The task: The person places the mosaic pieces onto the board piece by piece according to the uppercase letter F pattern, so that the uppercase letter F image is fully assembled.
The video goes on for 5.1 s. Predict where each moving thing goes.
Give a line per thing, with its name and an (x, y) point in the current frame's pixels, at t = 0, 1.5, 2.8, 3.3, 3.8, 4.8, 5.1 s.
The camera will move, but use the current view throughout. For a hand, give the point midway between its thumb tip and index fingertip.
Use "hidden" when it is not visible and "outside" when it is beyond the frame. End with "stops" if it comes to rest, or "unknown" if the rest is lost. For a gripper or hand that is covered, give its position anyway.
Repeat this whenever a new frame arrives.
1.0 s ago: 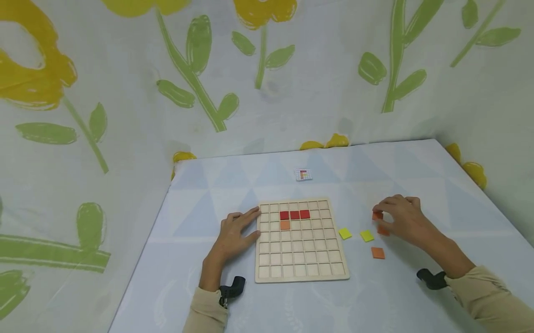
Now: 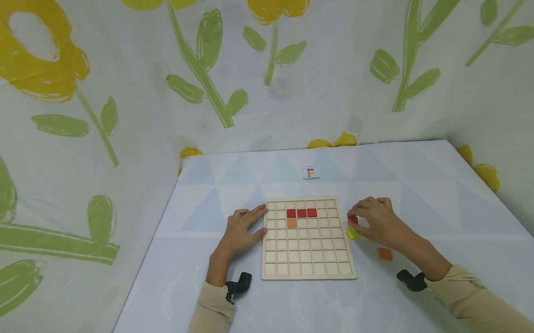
orange square tile: (353, 220) (310, 228) (294, 232) stops
right hand: (351, 224) (306, 233) (290, 236) (289, 237) (294, 235) (346, 227) (357, 227)

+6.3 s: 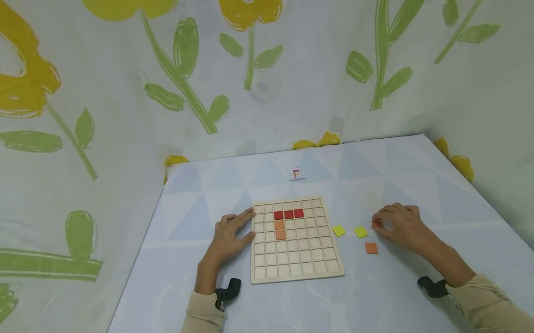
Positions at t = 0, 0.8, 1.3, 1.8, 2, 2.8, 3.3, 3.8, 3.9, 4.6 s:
orange square tile: (377, 225) (371, 224) (363, 222) (349, 223) (344, 225) (323, 230) (311, 234) (303, 236) (300, 237) (287, 242)
right hand: (374, 227) (370, 226) (362, 226) (348, 228) (342, 229) (322, 234) (309, 238) (299, 241) (297, 241) (282, 247)

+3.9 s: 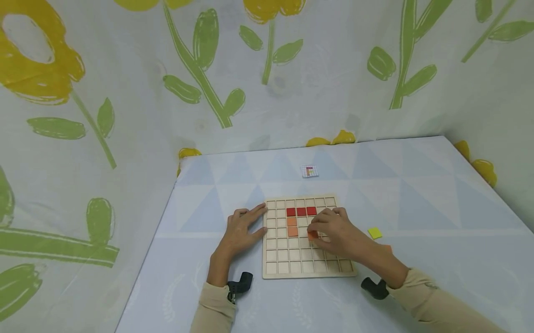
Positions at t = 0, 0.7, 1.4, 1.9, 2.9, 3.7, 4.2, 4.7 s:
orange square tile: (313, 235) (299, 239) (293, 242) stops
right hand: (310, 239) (295, 244) (290, 245) (292, 245) (337, 239) (381, 246) (386, 255) (382, 255)

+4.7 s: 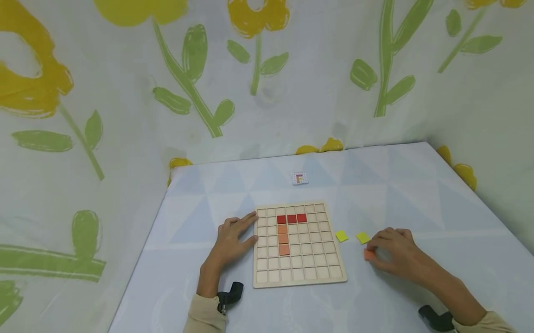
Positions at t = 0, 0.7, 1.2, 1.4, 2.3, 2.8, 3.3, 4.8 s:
orange square tile: (369, 253) (351, 249) (335, 250) (328, 252) (303, 256) (293, 258) (287, 260) (286, 260)
right hand: (369, 258) (350, 254) (333, 255) (326, 257) (300, 261) (290, 261) (285, 262) (332, 239)

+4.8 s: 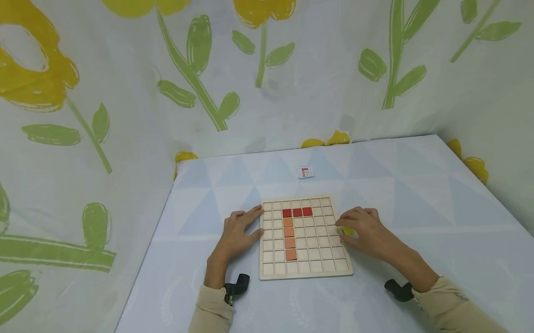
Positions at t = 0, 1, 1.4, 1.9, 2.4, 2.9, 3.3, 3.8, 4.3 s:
yellow square tile: (348, 230) (349, 229) (338, 226) (323, 227) (310, 227) (304, 228) (300, 230) stops
right hand: (338, 233) (350, 233) (339, 230) (323, 231) (311, 231) (303, 231) (299, 233) (301, 233) (303, 231)

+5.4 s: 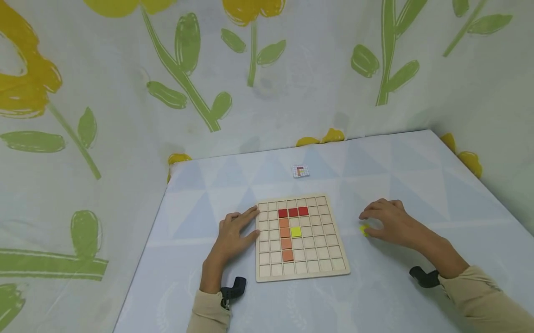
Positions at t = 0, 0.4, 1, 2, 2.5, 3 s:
yellow square tile: (365, 229) (366, 231) (349, 226) (316, 226) (306, 229) (304, 230)
right hand: (362, 227) (365, 234) (349, 230) (315, 230) (307, 231) (305, 233)

